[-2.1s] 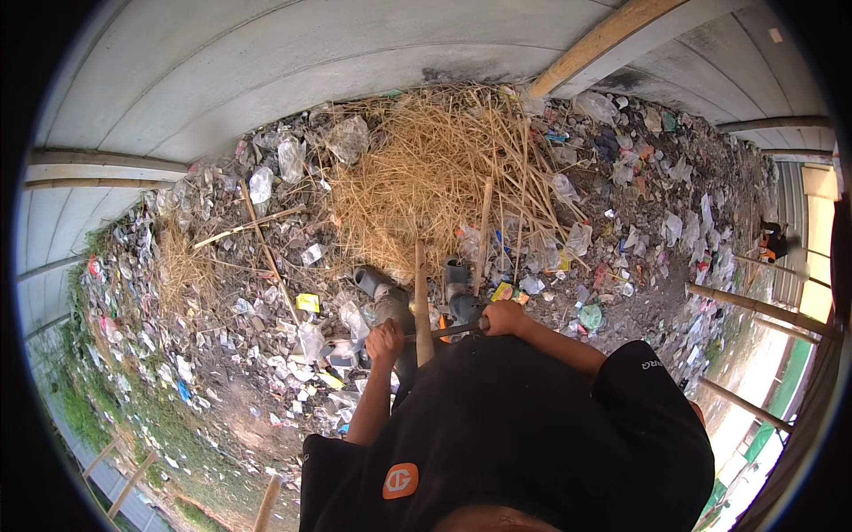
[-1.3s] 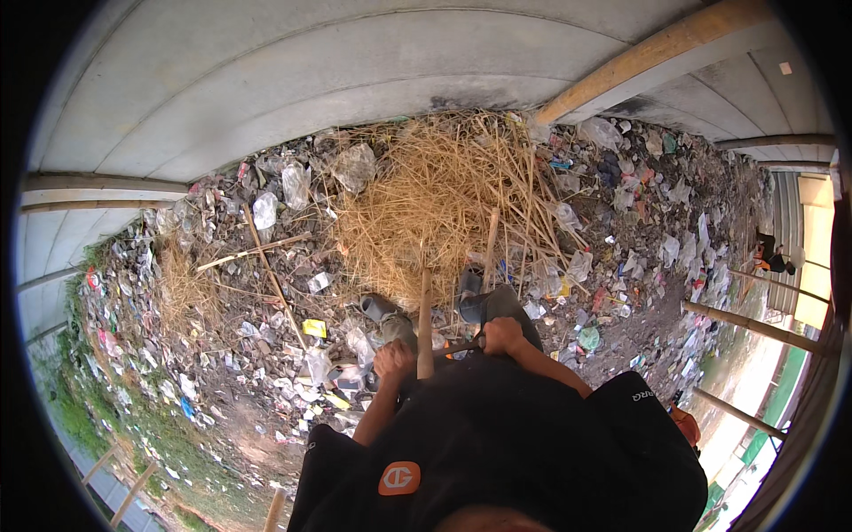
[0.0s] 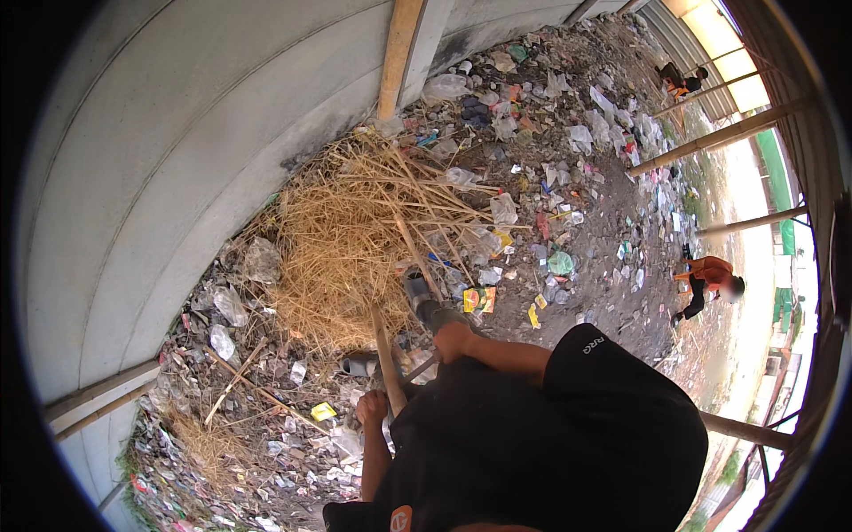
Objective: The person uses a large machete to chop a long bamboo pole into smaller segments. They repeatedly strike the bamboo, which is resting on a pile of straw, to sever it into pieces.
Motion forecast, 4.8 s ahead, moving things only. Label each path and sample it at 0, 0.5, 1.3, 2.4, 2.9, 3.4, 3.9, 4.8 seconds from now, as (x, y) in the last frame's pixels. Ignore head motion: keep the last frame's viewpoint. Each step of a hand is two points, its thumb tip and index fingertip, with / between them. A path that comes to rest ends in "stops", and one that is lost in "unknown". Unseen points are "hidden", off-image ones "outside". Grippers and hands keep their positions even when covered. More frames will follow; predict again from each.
machete: (421, 368) (419, 381) (418, 377) (422, 376) (395, 365) (371, 326) (344, 326) (306, 234)
long bamboo pole: (386, 356) (385, 366) (387, 365) (393, 369) (380, 361) (348, 318) (322, 316) (271, 202)
left hand: (386, 394)/(380, 396) (374, 397)/(373, 403) (378, 391)/(374, 399) (388, 394)/(385, 403) (357, 380)/(354, 385) (323, 364)/(319, 365) (311, 345)/(307, 344) (312, 354)/(307, 351)
right hand: (450, 357)/(448, 350) (451, 376)/(452, 366) (445, 368)/(446, 360) (452, 358)/(450, 351) (426, 355)/(426, 348) (394, 354)/(398, 347) (379, 351)/(379, 349) (343, 276)/(362, 309)

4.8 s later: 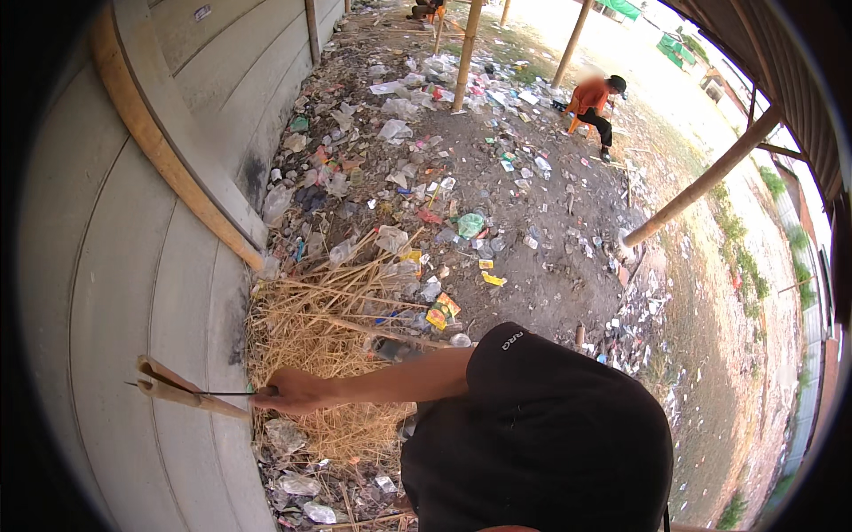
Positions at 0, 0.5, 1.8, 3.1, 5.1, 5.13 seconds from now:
machete: (220, 394) (113, 216) (309, 404) (260, 407) (329, 421) (327, 424)
long bamboo pole: (190, 392) (57, 287) (301, 419) (249, 418) (282, 427) (281, 428)
left hand: (352, 462)/(348, 463) (452, 496)/(447, 501) (514, 502)/(509, 509) (545, 493)/(543, 497) (508, 510)/(503, 514) (493, 516)/(487, 519)
right hand: (255, 399)/(290, 408) (157, 221)/(207, 261) (327, 399)/(347, 389) (274, 401)/(295, 398) (354, 417)/(362, 410) (354, 419)/(363, 412)

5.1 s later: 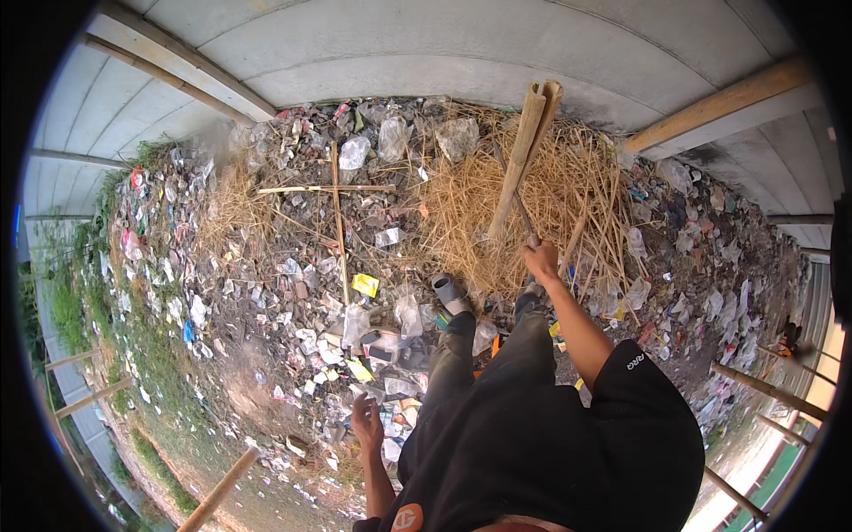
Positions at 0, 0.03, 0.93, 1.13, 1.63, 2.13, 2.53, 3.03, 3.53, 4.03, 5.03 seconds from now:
machete: (523, 217) (524, 215) (524, 293) (512, 270) (544, 247) (541, 220) (543, 251) (526, 265) (577, 154) (664, 95) (561, 167)
long bamboo pole: (522, 157) (524, 157) (592, 189) (550, 180) (547, 161) (552, 139) (570, 187) (571, 178) (595, 37) (604, 72) (535, 154)
orange plastic stool: (495, 346) (495, 346) (495, 346) (495, 346) (495, 346) (495, 346) (495, 346) (495, 346) (495, 346) (495, 346) (465, 388)
left hand: (374, 402)/(367, 393) (377, 390)/(370, 380) (666, 238)/(635, 181) (614, 167)/(586, 133) (609, 137)/(504, 40) unknown
right hand: (525, 247)/(533, 260) (526, 248)/(535, 262) (503, 327)/(519, 333) (503, 334)/(516, 333) (555, 302)/(562, 302) (559, 293)/(569, 293) (546, 349)/(554, 351) (535, 315)/(540, 320) (609, 213)/(610, 236) (702, 146)/(691, 172) (563, 210)/(565, 209)

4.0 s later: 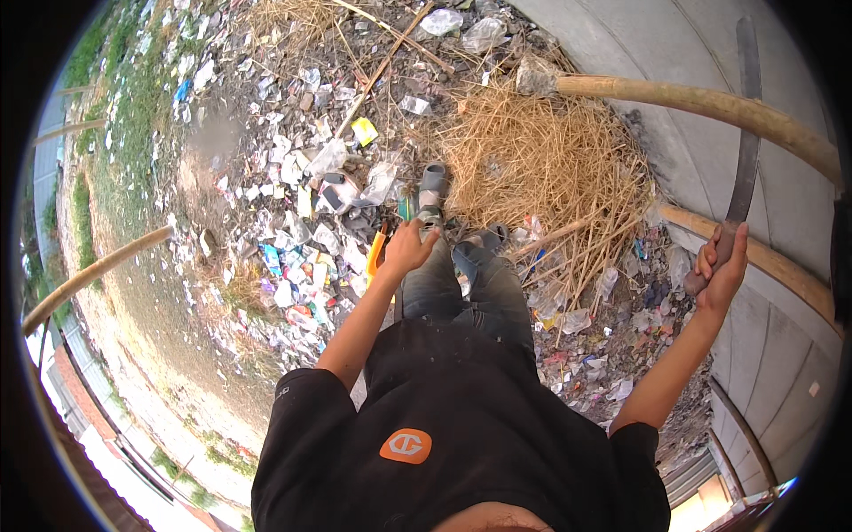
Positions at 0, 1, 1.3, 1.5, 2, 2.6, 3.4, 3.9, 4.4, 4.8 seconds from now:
machete: (745, 166) (607, 162) (604, 164) (604, 170) (601, 186) (574, 219) (565, 305) (555, 196) (541, 181) (532, 171)
long bamboo pole: (712, 105) (595, 136) (589, 139) (588, 147) (580, 157) (579, 194) (552, 230) (560, 179) (552, 156) (547, 140)
orange plastic stool: (377, 253) (382, 283) (380, 280) (376, 296) (430, 272) (422, 262) hidden hidden hidden hidden
left hand: (438, 231)/(423, 224) (395, 301)/(395, 300) (401, 288)/(401, 289) (411, 271)/(411, 272) (410, 229)/(411, 228) (391, 203)/(392, 202) (350, 194)/(351, 194) (359, 189)/(360, 185) (360, 192)/(361, 188) (354, 193)/(354, 188)
right hand: (745, 230)/(719, 243) (581, 194)/(583, 196) (576, 197)/(580, 200) (572, 205)/(576, 209) (568, 217)/(570, 222) (554, 240)/(550, 242) (551, 311)/(547, 310) (553, 217)/(545, 225) unknown

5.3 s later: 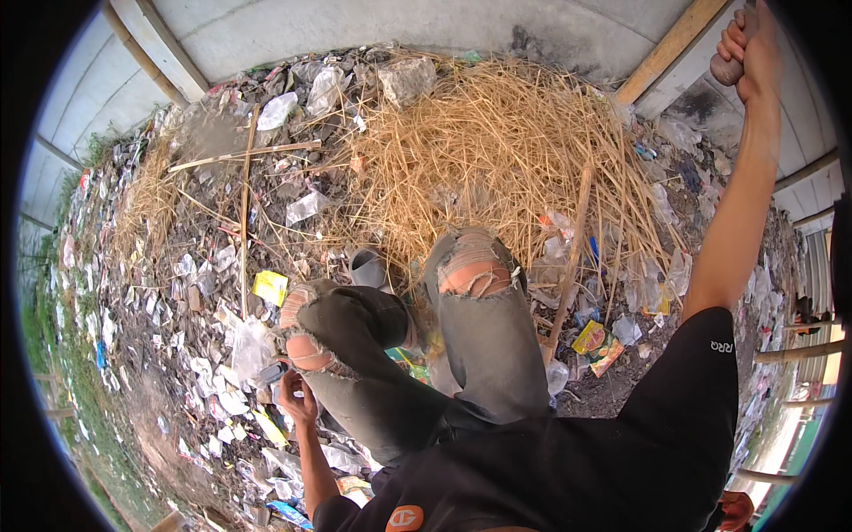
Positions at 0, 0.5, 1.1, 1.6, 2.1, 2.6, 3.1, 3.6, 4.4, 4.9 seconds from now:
machete: (743, 33) (532, 179) (523, 146) (453, 201) (442, 222) (451, 198) (444, 220) (429, 224) (450, 179) (436, 190)
long bamboo pole: (516, 96) (559, 106) (600, 84) (490, 65) (439, 82) (429, 70) (436, 91) (406, 73) outside (480, 16)
left hand: (304, 379)/(296, 372) (306, 379)/(296, 367) (306, 97)/(296, 72) outside outside outside outside outside unknown

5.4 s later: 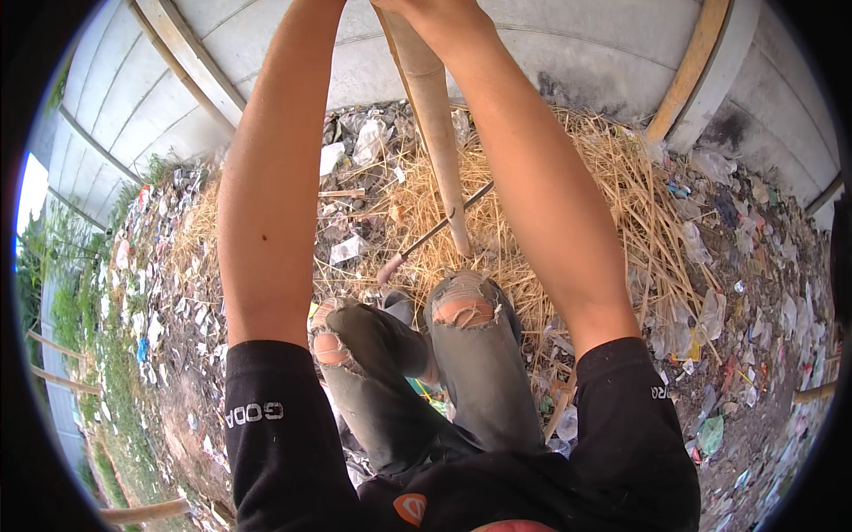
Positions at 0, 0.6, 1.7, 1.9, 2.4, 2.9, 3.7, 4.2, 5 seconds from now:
machete: (433, 233) (443, 233) (439, 315) stops
long bamboo pole: (433, 113) (451, 112) (342, 115) (325, 143) (310, 171) (304, 176) (372, 111) (351, 117) (312, 195)
split bamboo half: hidden hidden (600, 190) (553, 114) (591, 167) (593, 211) (543, 244) stops
thin bamboo sliver: hidden hidden hidden hidden hidden hidden hidden (399, 135) (485, 158)
left hand: outside outside (213, 47)/(238, 49) (167, 102)/(196, 100) (156, 165)/(180, 156) (151, 154)/(171, 141) (245, 13)/(297, 21) (228, 41)/(273, 30) (157, 180)/(174, 187)
right hand: outside outside (666, 101)/(675, 116) (614, 41)/(627, 48) (726, 132)/(725, 126) (766, 201)/(766, 203) (413, 141)/(415, 137) (414, 149)/(424, 175) (581, 164)/(589, 182)

